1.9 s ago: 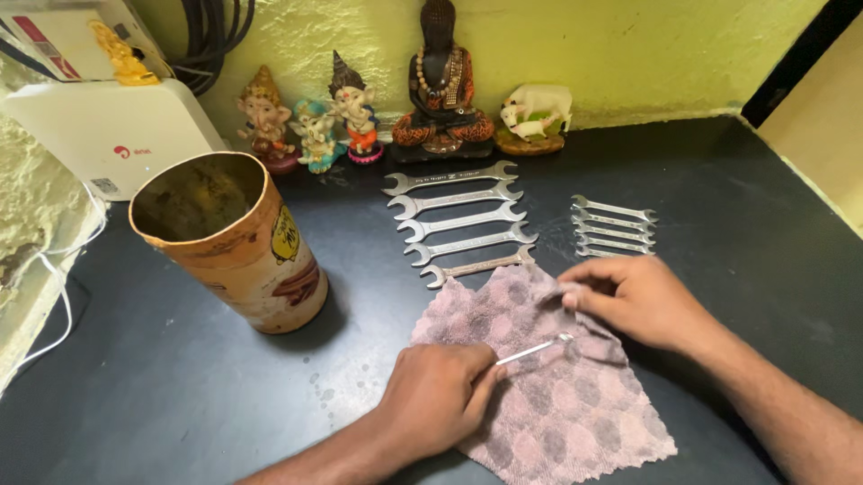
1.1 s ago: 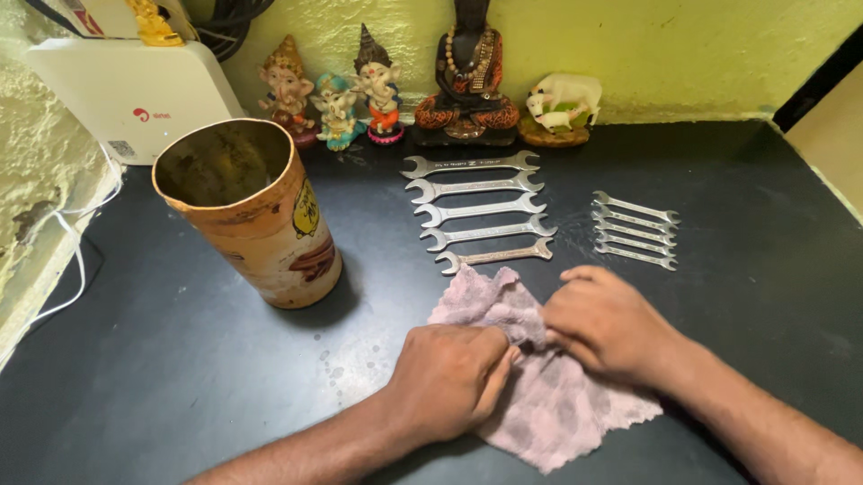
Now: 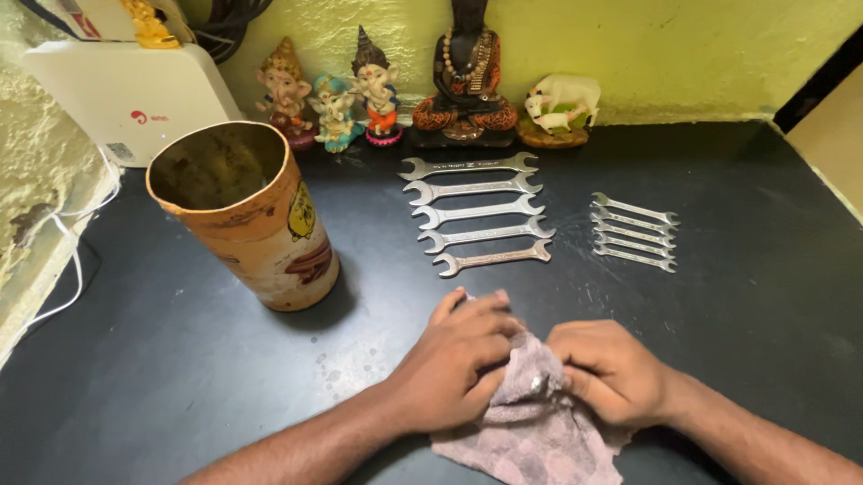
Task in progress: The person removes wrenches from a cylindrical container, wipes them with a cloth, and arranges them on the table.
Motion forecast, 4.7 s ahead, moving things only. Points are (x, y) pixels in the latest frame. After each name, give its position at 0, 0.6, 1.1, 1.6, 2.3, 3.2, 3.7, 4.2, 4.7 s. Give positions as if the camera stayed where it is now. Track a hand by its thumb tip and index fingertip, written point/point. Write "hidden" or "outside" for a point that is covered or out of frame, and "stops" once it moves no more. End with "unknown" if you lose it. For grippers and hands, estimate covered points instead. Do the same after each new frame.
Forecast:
pink patterned cloth: (533, 411) (560, 398) (553, 389) (545, 407) (540, 411) (534, 403) (541, 394) (544, 395) (547, 398)
left hand: (506, 371)/(509, 358) (512, 373)/(502, 363) (502, 335)/(513, 323) (523, 362)/(494, 362) (515, 359)/(498, 360) (504, 349)/(500, 352) (494, 339)/(500, 344) (503, 330)/(498, 365) (517, 341)/(521, 367)
right hand: (559, 378)/(545, 369) (574, 327)/(557, 325) (560, 329)/(543, 317) (547, 362)/(550, 351) (538, 371)/(529, 353) (555, 352)/(537, 332) (568, 319)/(551, 327) (547, 340)/(587, 342) (557, 325)/(570, 335)

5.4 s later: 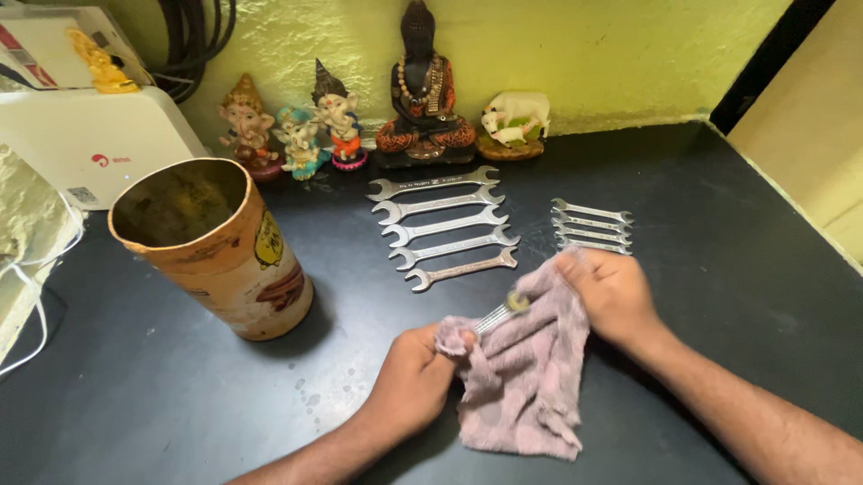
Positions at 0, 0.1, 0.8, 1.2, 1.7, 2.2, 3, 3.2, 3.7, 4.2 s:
pink patterned cloth: (526, 366) (517, 372) (508, 372) (501, 373) (496, 385) (507, 368) (494, 380) (506, 377) (488, 378) (482, 370)
small steel wrench: (492, 319) (479, 298) (524, 289) hidden hidden hidden (462, 353) (484, 336) (531, 298) (498, 348)
left hand: (469, 337)/(475, 357) (461, 326)/(474, 338) (455, 322)/(458, 339) (488, 361)/(495, 370) (494, 370)/(491, 395) (463, 341)/(475, 374) (491, 358)/(495, 377) (494, 356)/(500, 370) (457, 320)/(473, 329) (498, 380)/(484, 375)
right hand: (550, 278)/(548, 298) (551, 298)/(541, 306) (543, 299)/(538, 301) (507, 375)/(490, 372) (503, 395)/(497, 398) (534, 353)/(541, 348) (509, 370)/(520, 384) (542, 349)/(558, 354) (559, 334)/(557, 339) (504, 396)/(509, 400)

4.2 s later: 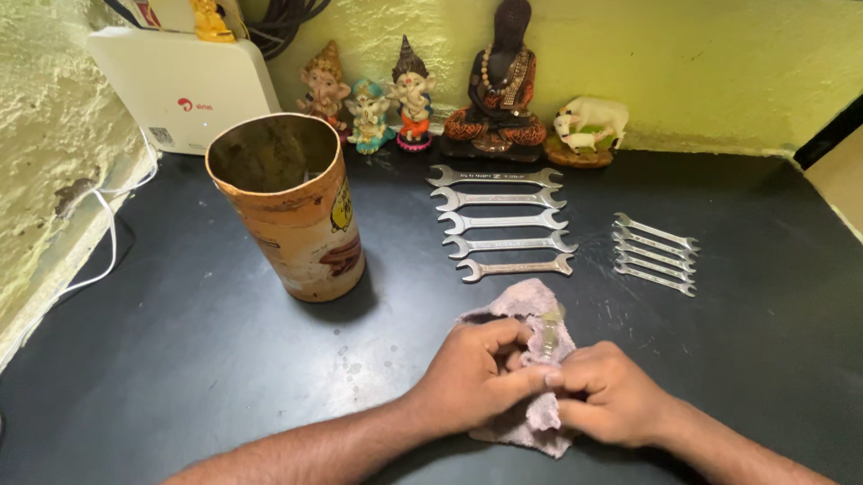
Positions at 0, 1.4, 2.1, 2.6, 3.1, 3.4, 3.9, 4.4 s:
pink patterned cloth: (533, 364) (545, 381) (560, 398) (552, 400) (561, 419) (555, 426) (537, 401) (550, 370)
small steel wrench: (549, 345) (593, 328) (579, 346) (571, 352) (563, 357) (588, 325) (624, 277) (555, 331)
left hand: (550, 376)/(533, 369) (527, 333)/(525, 348) (529, 340)/(532, 344) (537, 354)/(554, 359) (562, 372)/(554, 386) (559, 386)/(554, 397) (536, 333)/(544, 356) (526, 381)/(558, 326)
right hand: (549, 394)/(552, 398) (633, 295)/(630, 329) (610, 327)/(605, 354) (576, 357)/(590, 372) (572, 346)/(593, 365) (558, 370)/(575, 382) (658, 282)/(645, 312) (600, 313)/(595, 349)

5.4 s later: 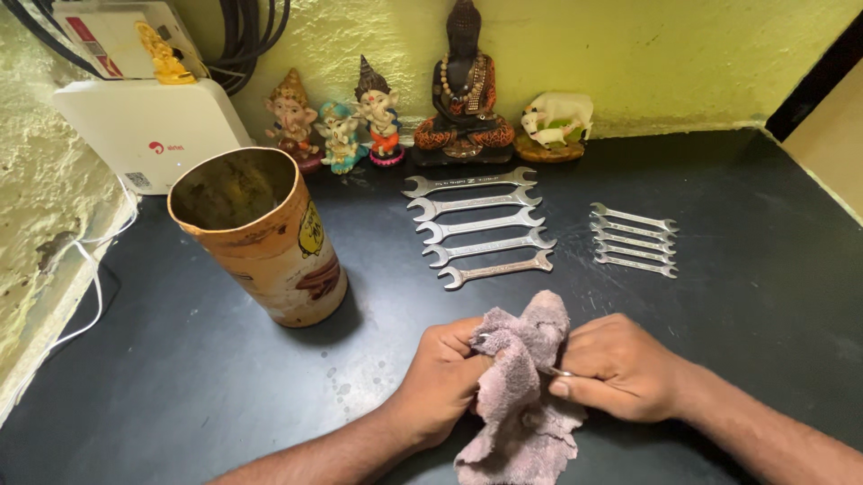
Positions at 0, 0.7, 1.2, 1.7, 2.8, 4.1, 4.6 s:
pink patterned cloth: (520, 391) (544, 408) (532, 419) (521, 400) (526, 421) (528, 426) (548, 420)
small steel wrench: (550, 370) (568, 372) (558, 343) (551, 355) hidden hidden (668, 240)
left hand: (511, 355)/(527, 348) (542, 417)/(551, 386) (538, 391)/(520, 396) (520, 361)/(534, 336) (534, 382)/(546, 378) (553, 401)/(551, 416) (569, 449)/(560, 429)
right hand: (555, 389)/(583, 387) (569, 374)/(557, 369) (559, 347)/(546, 349) (570, 354)/(548, 354) (546, 403)/(533, 405) (557, 372)/(540, 361) (717, 213)/(695, 223)

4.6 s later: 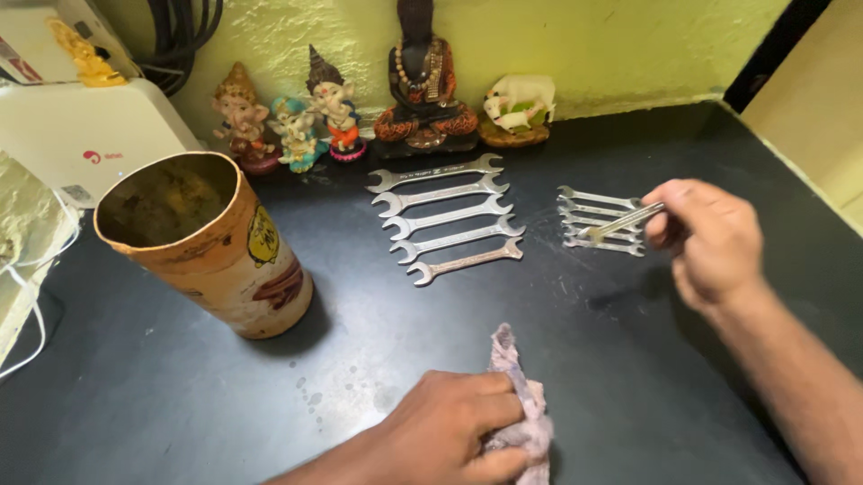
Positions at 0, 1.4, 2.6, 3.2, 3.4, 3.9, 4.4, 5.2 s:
pink patterned cloth: (520, 411) (488, 401) stops
small steel wrench: (628, 220) (612, 264) (616, 277) (614, 257) (618, 258) (616, 253) stops
left hand: (533, 453)/(525, 430) (566, 276)/(574, 254) (571, 282)/(568, 277) (571, 261)/(567, 260) (573, 263)/(571, 259) (571, 259)/(567, 257) stops
right hand: (674, 189)/(654, 201) (652, 289)/(644, 264) (655, 302)/(653, 285) (644, 276)/(641, 256) (654, 278)/(665, 266) (645, 269)/(653, 267) stops

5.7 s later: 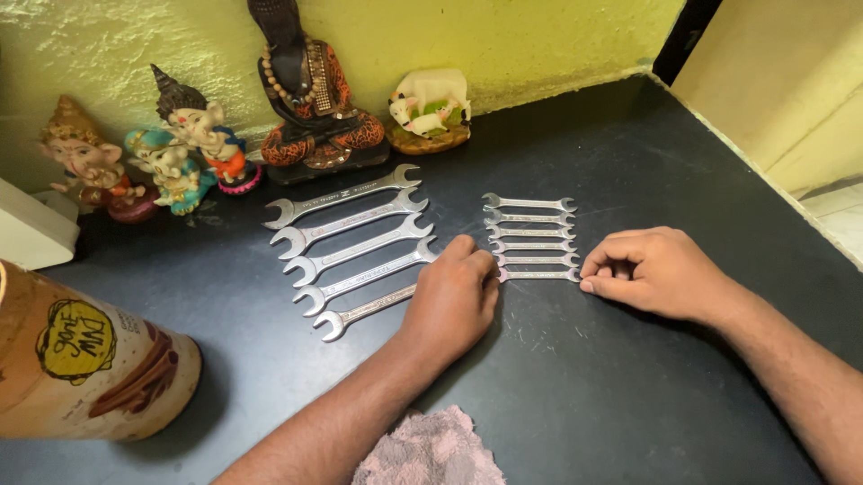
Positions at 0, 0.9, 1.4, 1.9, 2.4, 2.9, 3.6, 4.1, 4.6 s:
small steel wrench: (539, 275) (492, 344) stops
orange cylindrical container: (89, 358) (89, 358) (104, 347) (140, 410) (196, 452) (196, 452) (190, 444) (196, 441) (212, 442)
left hand: (492, 283)/(489, 275) (128, 458)/outside (24, 413)/outside outside outside outside outside outside outside
right hand: (583, 285)/(586, 273) (541, 331)/(534, 324) outside outside outside outside outside outside outside

